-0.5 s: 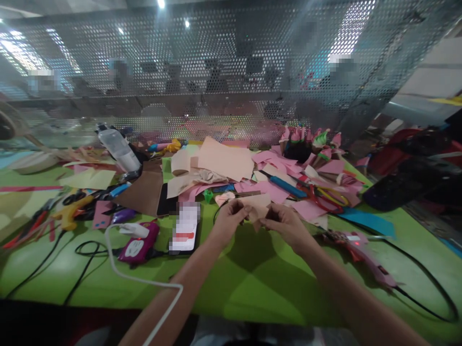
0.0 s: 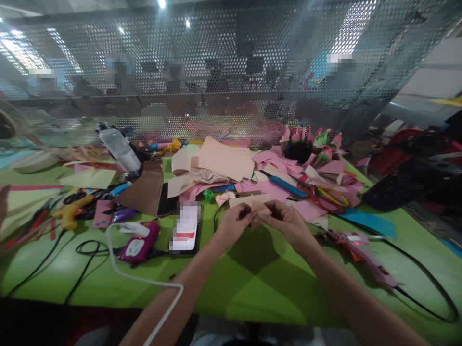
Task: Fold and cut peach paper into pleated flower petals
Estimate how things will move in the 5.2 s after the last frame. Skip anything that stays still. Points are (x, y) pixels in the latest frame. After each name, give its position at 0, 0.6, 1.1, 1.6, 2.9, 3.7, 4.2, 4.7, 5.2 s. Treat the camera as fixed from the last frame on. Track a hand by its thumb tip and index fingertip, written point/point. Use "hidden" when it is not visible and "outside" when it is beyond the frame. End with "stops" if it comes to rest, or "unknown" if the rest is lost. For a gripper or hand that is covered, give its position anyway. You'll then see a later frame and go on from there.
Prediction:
peach paper triangle: (257, 213) (262, 215) (264, 215) (261, 217) (265, 216) (265, 220) (262, 221) (259, 209) (258, 223)
peach paper triangle: hidden hidden hidden hidden hidden hidden hidden (252, 208) (234, 203)
left hand: (256, 214)/(253, 218) (254, 223)/(259, 228) (255, 217)/(256, 224) (256, 216)/(258, 221) (249, 210)/(250, 218) (257, 216)/(259, 221) (255, 219)/(255, 225) (254, 212)/(250, 214) (227, 203)/(232, 197)
right hand: (259, 215)/(261, 212) (260, 214)/(264, 215) (267, 208)/(268, 209) (265, 209)/(268, 213) (270, 209)/(272, 210) (266, 209)/(270, 211) (266, 207)/(269, 211) (258, 213)/(266, 213) (260, 215)/(258, 214)

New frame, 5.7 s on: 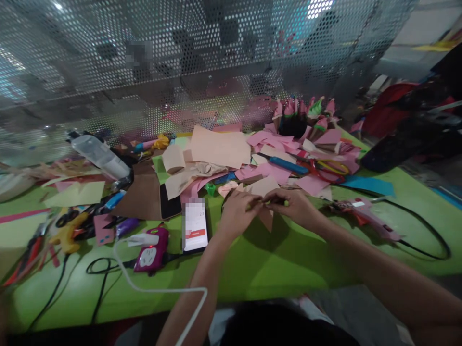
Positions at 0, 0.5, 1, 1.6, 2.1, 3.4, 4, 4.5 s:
peach paper triangle: (266, 215) (268, 208) (270, 216) (262, 214) (261, 214) (270, 203) (268, 201) (268, 222)
thin wooden stick: hidden hidden hidden hidden hidden hidden (293, 213) (280, 233)
left hand: (259, 204)/(263, 201) (260, 204)/(261, 207) (262, 211)/(262, 214) (255, 210)/(254, 213) (255, 210)/(254, 215) (254, 199)/(257, 196) (251, 203)/(259, 196) (276, 249)/(280, 234)
right hand: (266, 205)/(263, 203) (267, 201)/(270, 205) (267, 203)/(269, 207) (266, 199)/(255, 191) (266, 200)/(255, 195) (281, 213)/(280, 203) (289, 213)/(287, 215) (284, 234)/(278, 235)

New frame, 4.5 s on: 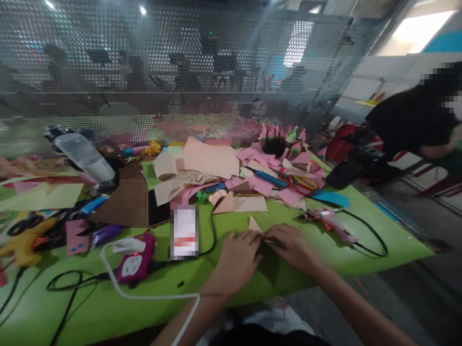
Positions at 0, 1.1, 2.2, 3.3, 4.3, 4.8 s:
thin wooden stick: (266, 239) hidden (260, 237) (261, 242) (258, 246) (261, 239)
left hand: (262, 254)/(265, 240) (255, 243)/(256, 242) (255, 245)/(254, 246) (250, 242)/(253, 240) (248, 248)/(250, 244) (248, 246)/(250, 247)
right hand: (269, 241)/(264, 242) (263, 196)/(260, 196) (263, 236)/(261, 238) (271, 241)/(264, 245) (264, 244)/(264, 248) (263, 240)/(263, 240)

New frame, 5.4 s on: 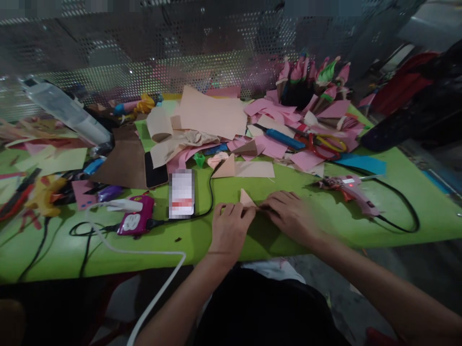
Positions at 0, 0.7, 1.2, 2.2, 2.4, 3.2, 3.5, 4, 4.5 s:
left hand: (246, 212)/(251, 210) (245, 215)/(249, 210) (246, 215)/(250, 204) (250, 218)/(250, 198) (252, 224)/(251, 202) (254, 217)/(251, 198) (249, 214)/(249, 195) (250, 212)/(249, 193) (249, 206)/(248, 188)
right hand: (264, 208)/(262, 210) (262, 208)/(259, 209) (265, 208)/(258, 206) (264, 215)/(252, 205) (263, 213)/(253, 202) (262, 211)/(251, 200) (261, 206)/(250, 196) (260, 204)/(251, 190) (257, 202)/(250, 189)

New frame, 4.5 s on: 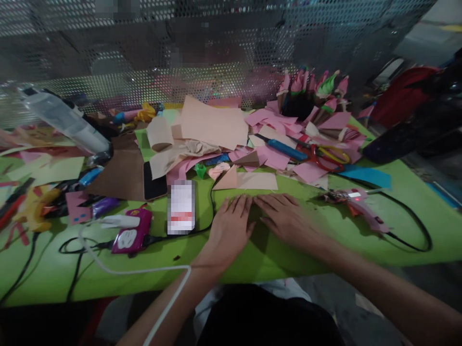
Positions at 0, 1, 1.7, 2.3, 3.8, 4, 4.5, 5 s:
peach paper triangle: hidden hidden hidden hidden (250, 204) (250, 201) (251, 178) (251, 178)
thin wooden stick: hidden hidden hidden hidden (259, 209) (260, 204) (275, 175) hidden
left hand: (253, 220)/(251, 200) (257, 230)/(251, 204) (258, 230)/(251, 204) (258, 232)/(250, 205) (246, 210)/(253, 206) (245, 205)/(251, 204) (228, 175)/(229, 165) (223, 178)/(224, 178)
right hand: (261, 216)/(253, 201) (261, 220)/(253, 205) (261, 219)/(252, 205) (262, 218)/(253, 204) (273, 205)/(266, 206) (274, 200)/(269, 202) (292, 187)/(287, 188) (277, 198)/(270, 197)

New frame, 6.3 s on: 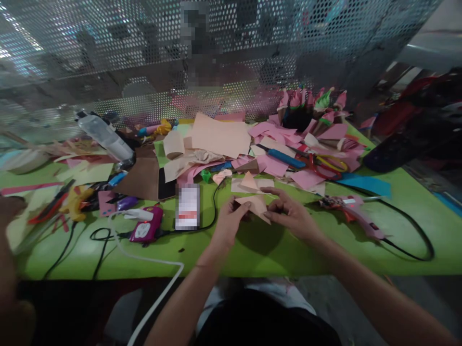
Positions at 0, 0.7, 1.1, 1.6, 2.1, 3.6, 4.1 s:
peach paper triangle: (256, 207) (244, 209) (249, 208) (251, 209) stops
thin wooden stick: hidden (262, 203) (245, 212) (245, 212) (254, 219) (260, 218) (262, 218)
left hand: (252, 202)/(247, 203) (239, 207)/(234, 195) (249, 206)/(245, 201) (250, 207)/(249, 204) (240, 219)/(250, 207) (249, 226)/(256, 223) (251, 224)/(260, 220)
right hand: (265, 211)/(260, 194) (272, 205)/(270, 206) (264, 212)/(256, 212) (263, 215)/(254, 212) (264, 218)/(258, 218) (268, 221)/(263, 221) (270, 221)/(266, 223)

